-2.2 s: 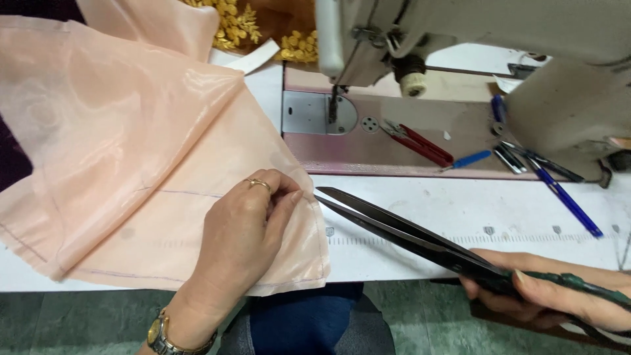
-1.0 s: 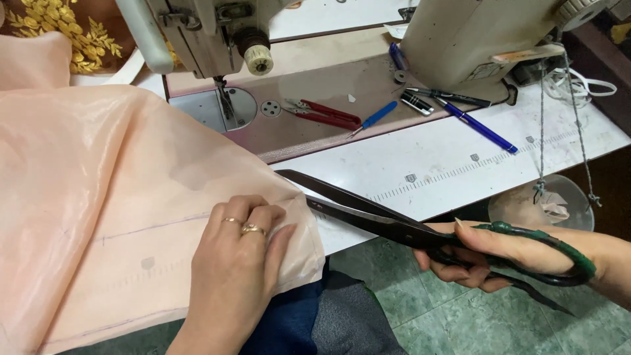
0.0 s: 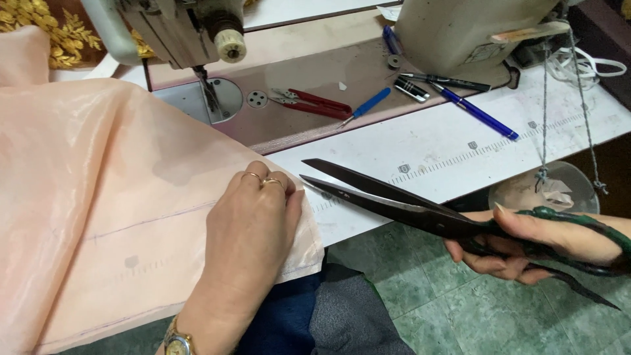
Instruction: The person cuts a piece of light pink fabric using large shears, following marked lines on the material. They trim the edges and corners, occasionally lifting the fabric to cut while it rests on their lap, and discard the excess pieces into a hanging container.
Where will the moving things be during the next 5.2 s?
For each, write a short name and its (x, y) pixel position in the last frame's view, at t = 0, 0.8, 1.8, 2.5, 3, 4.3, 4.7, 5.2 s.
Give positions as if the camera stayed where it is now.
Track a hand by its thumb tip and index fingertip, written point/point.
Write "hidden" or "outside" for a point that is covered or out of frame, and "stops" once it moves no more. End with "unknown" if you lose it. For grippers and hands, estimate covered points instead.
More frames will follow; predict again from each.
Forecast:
large black shears with green handle: (461, 227) (470, 223) (459, 215) (455, 214) (451, 213) (421, 221) (428, 226) (426, 225)
light pink fabric with marked lines: (133, 207) (146, 203) (147, 197) stops
left hand: (296, 190)/(283, 195) (289, 198)/(286, 197) (294, 196)/(292, 184) (294, 194)/(290, 183) (295, 194)/(291, 183) (295, 192)/(284, 191) (294, 190)/(278, 202) (298, 192)/(282, 202)
right hand: (491, 206)/(449, 264) (499, 195)/(468, 261) (486, 189)/(459, 251) (482, 191)/(454, 250) (477, 192)/(444, 249) (450, 198)/(414, 255) (455, 203)/(416, 258) (450, 200)/(401, 237)

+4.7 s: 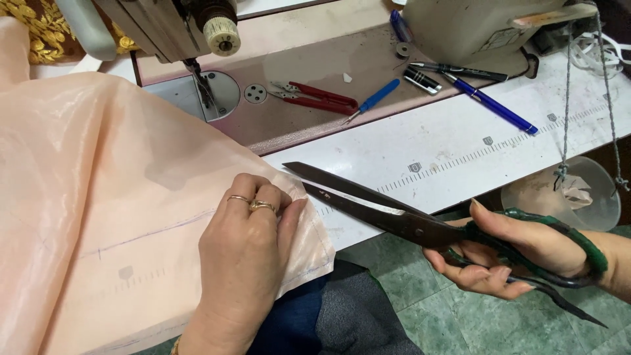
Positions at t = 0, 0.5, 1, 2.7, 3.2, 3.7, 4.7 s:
large black shears with green handle: (440, 232) (436, 229) (434, 216) (443, 170) (436, 167) (429, 165) (393, 167)
light pink fabric with marked lines: (133, 212) (134, 211) (118, 221) (164, 202) (156, 195) (18, 199) (24, 215)
left hand: (295, 197)/(278, 210) (299, 198)/(282, 211) (310, 212)/(291, 215) outside outside (153, 226)/(140, 180) (232, 302)/(225, 252)
right hand: (470, 208)/(426, 266) (464, 204)/(409, 241) (452, 195)/(429, 249) (460, 182)/(448, 196) unknown

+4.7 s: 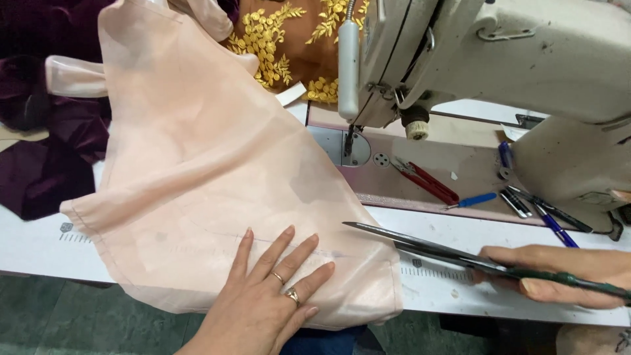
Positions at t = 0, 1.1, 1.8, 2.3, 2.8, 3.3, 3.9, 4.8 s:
large black shears with green handle: (485, 264) (492, 256) (500, 245) (494, 238) (494, 240) (496, 248) (502, 260) (504, 268)
light pink fabric with marked lines: (232, 182) (229, 187) (251, 175) (247, 182) (245, 178) (246, 174) (232, 183) (227, 189)
left hand: (317, 311)/(332, 269) (288, 244)/(284, 191) (304, 261)/(297, 201) (311, 294)/(302, 226) (311, 294)/(302, 227) (308, 295)/(304, 227) (277, 318)/(287, 246) outside/(355, 280)
right hand: (513, 285)/(470, 287) (506, 272)/(477, 280) (504, 260)/(485, 271) (508, 259)/(485, 265) (508, 261)/(485, 267) (503, 265)/(484, 268) (494, 283)/(490, 280) (530, 278)/(496, 266)

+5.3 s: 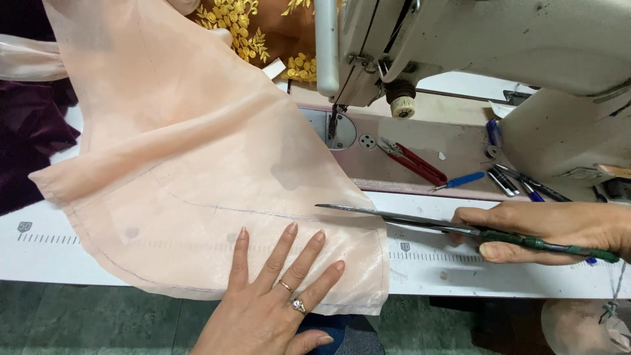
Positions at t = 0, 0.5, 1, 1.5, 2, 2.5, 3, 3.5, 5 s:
large black shears with green handle: (463, 229) (463, 227) (440, 229) (422, 226) (417, 229) (392, 227) (443, 248) (440, 247) (402, 261)
light pink fabric with marked lines: (202, 173) (202, 175) (210, 178) (208, 181) (223, 181) (229, 182) (254, 190) (250, 192) (251, 195)
left hand: (332, 342)/(344, 265) (333, 342)/(343, 266) (343, 348)/(352, 270) (351, 347)/(357, 270) (237, 273)/(208, 205) (255, 279)/(227, 211) (353, 321)/(303, 236) (279, 285)/(257, 212) (296, 276)/(223, 202)
right hand: (477, 252)/(453, 251) (473, 250)/(471, 257) (447, 254)/(440, 243) (422, 251)/(447, 253) (414, 225)/(444, 245) (390, 251)/(419, 255) (450, 270)/(470, 278) (446, 272)/(454, 284) (393, 281)/(423, 292)

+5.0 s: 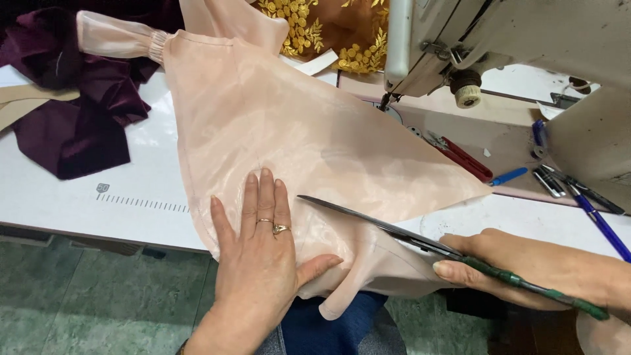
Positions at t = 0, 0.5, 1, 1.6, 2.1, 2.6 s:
large black shears with green handle: (444, 251) (412, 252) (441, 220) (447, 226) (410, 215) (397, 212)
light pink fabric with marked lines: (301, 177) (301, 174) (305, 175) (310, 184) (301, 192) (292, 195)
left hand: (338, 258)/(277, 180) (343, 254)/(274, 187) (298, 237)/(266, 173) (328, 248)/(277, 187) (334, 252)/(277, 193) (292, 226)/(245, 167)
right hand: (434, 270)/(464, 283) (405, 270)/(411, 291) (437, 234)/(484, 261) (438, 243)/(475, 263) (397, 228)/(441, 247) (386, 227)/(425, 250)

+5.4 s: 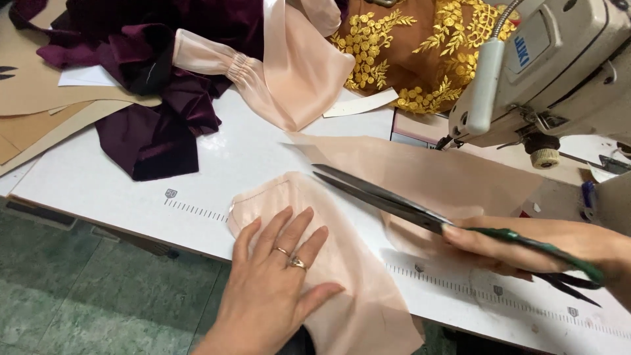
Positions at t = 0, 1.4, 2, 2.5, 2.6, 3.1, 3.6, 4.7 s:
large black shears with green handle: (439, 224) (439, 219) (453, 223) outside outside (599, 222) (606, 228) (606, 228)
light pink fabric with marked lines: (330, 261) (326, 255) (327, 253) (287, 224) (287, 224) (287, 224) (299, 235) (392, 338)
light pink fabric offcut: (434, 182) (434, 182) (434, 182) (434, 182) (434, 182) (434, 182) (421, 188) (419, 258)
left hand: (339, 286)/(322, 232) (319, 243)/(323, 235) (317, 243)/(322, 236) (271, 247)/(284, 230) (258, 249)/(279, 239) (308, 233)/(313, 225) (319, 238)/(323, 226) (388, 259)/(393, 242)
right hand: (446, 239)/(436, 252) (445, 195)/(456, 262) (447, 232)/(472, 256) outside (625, 294)/outside (594, 239)/(613, 231) (448, 225)/(461, 205) (465, 326)/(465, 239)

